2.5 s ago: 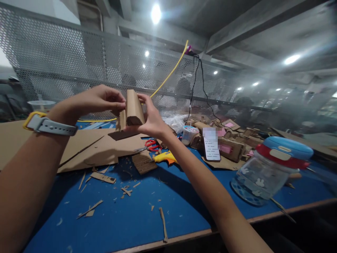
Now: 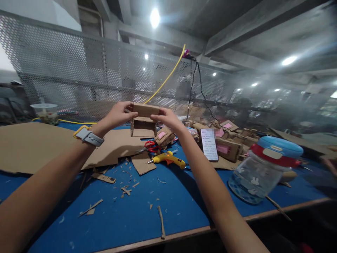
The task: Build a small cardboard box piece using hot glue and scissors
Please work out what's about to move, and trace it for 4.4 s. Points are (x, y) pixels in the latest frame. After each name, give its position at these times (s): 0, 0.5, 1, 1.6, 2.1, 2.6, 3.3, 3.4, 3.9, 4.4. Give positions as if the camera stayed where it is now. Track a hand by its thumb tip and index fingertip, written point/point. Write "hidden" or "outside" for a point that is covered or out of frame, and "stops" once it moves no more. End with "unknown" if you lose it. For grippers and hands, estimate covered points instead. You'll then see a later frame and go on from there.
folded cardboard box piece: (144, 120) (141, 133) (134, 149) (137, 155) (134, 163) (133, 165) (131, 162) (131, 162) (133, 164) (136, 174)
left hand: (138, 114)/(137, 111) (139, 128)/(137, 123) (136, 142)/(131, 141) (135, 146)/(130, 147) (130, 157)/(132, 148) (129, 155)/(130, 150) (126, 158)/(128, 155) (124, 159)/(126, 155) (125, 157)/(119, 158) (124, 174)/(133, 158)
right hand: (148, 116)/(150, 114) (142, 128)/(145, 123) (145, 139)/(149, 120) (131, 171)/(131, 136) (137, 169)/(129, 144) (140, 147)/(136, 148) (143, 155)/(138, 150) (142, 155)/(137, 151) (139, 159)/(137, 158) (144, 158)/(133, 156)

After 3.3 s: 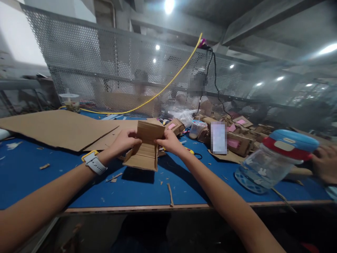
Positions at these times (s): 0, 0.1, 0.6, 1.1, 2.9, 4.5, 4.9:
folded cardboard box piece: (145, 146) (145, 146) (147, 148) (150, 156) (157, 130) (146, 133) (146, 133)
left hand: (142, 142)/(142, 140) (140, 142)/(141, 140) (140, 141)/(136, 142) (141, 154)/(147, 142) (153, 142)/(149, 122) (142, 137)/(137, 131) (143, 134)/(143, 130)
right hand: (155, 142)/(151, 137) (155, 141)/(150, 137) (152, 145)/(150, 144) (156, 144)/(147, 141) (171, 121)/(164, 125) (149, 152)/(162, 125) (147, 152)/(162, 124)

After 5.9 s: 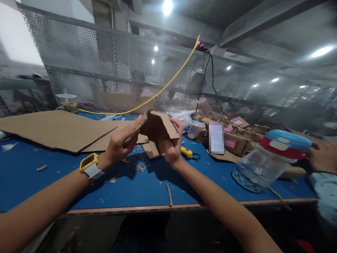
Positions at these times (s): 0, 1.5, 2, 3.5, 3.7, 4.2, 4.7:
folded cardboard box piece: (156, 131) (147, 136) (147, 137) (138, 142) (140, 145) (143, 149) (141, 159)
left hand: (140, 137)/(145, 126) (136, 130)/(138, 126) (139, 133)/(136, 133) (139, 126)/(137, 128) (140, 129)/(137, 133) (140, 135)/(140, 136) (136, 144)/(125, 142)
right hand: (163, 137)/(169, 120) (153, 145)/(148, 128) (153, 147)/(146, 129) (132, 161)/(131, 140) (133, 161)/(140, 133) (135, 167)/(150, 133) (136, 188)/(146, 146)

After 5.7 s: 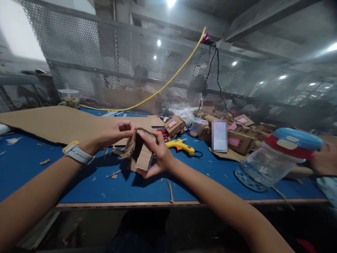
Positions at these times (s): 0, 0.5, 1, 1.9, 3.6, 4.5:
left hand: (139, 134)/(131, 134) (139, 141)/(143, 136) (136, 142)/(144, 137) (145, 145)/(145, 138) (139, 135)/(137, 139) (139, 139)/(139, 136)
right hand: (136, 175)/(139, 133) (137, 178)/(136, 137) (138, 182)/(134, 142) (137, 179)/(138, 141) (144, 153)/(134, 141) (145, 163)/(131, 149)

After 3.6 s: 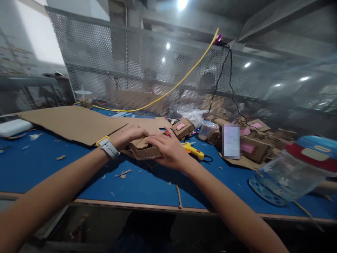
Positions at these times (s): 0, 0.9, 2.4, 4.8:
folded cardboard box piece: (145, 149) (144, 154) (160, 141) (162, 166)
yellow hot glue gun: (192, 150) (192, 150) (192, 150) (206, 138)
left hand: (147, 136)/(145, 140) (147, 140)/(147, 137) (159, 135)/(160, 130) (151, 175)/(149, 185)
right hand: (153, 155)/(142, 142) (153, 164)/(139, 150) (158, 146)/(162, 122) (193, 146)/(192, 142)

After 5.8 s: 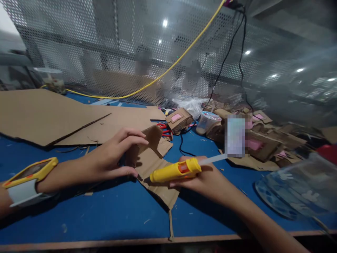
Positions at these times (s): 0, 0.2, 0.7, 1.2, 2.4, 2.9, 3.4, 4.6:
yellow hot glue gun: (175, 171) (171, 174) (170, 183) (172, 185) (177, 184) (179, 181) stops
right hand: (167, 186)/(175, 177) (162, 183)/(177, 182) (172, 182)/(176, 184) (176, 182)/(179, 184) (183, 179)/(186, 184) (178, 181)/(187, 186) (178, 183)/(188, 186) (179, 182)/(191, 188)

